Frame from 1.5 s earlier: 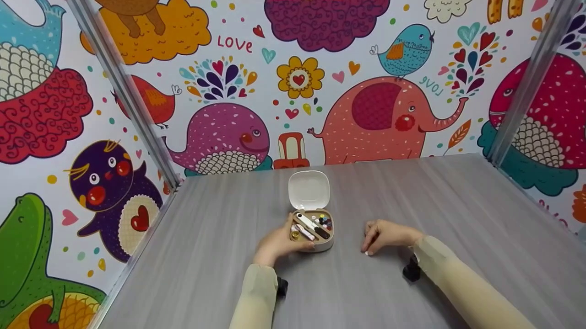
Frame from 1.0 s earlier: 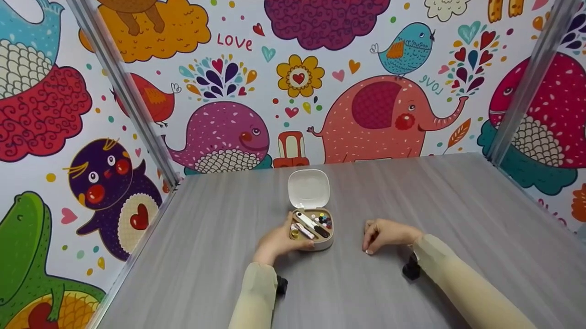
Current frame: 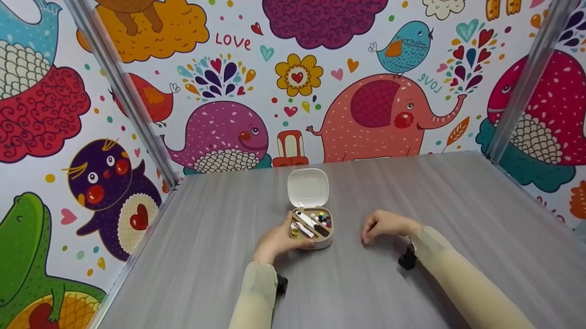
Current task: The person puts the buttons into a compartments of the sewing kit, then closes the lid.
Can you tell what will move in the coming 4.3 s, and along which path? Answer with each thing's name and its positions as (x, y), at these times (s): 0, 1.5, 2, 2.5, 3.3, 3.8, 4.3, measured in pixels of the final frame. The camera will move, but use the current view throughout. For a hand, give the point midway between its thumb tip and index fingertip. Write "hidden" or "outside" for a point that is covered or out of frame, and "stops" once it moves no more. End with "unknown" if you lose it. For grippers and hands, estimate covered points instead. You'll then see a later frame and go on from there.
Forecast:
small white button: (364, 243) (351, 209) (340, 212) (325, 211) (316, 213) (316, 214) hidden
right hand: (364, 244) (349, 212) (339, 215) (325, 216) (317, 216) (316, 217) (320, 213)

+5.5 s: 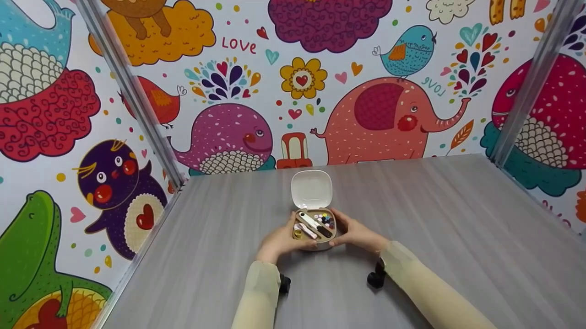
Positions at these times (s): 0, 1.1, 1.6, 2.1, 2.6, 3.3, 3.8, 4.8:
left hand: (304, 230) (285, 188) (295, 178) (302, 184) (303, 182) (304, 183) (304, 186) (315, 196)

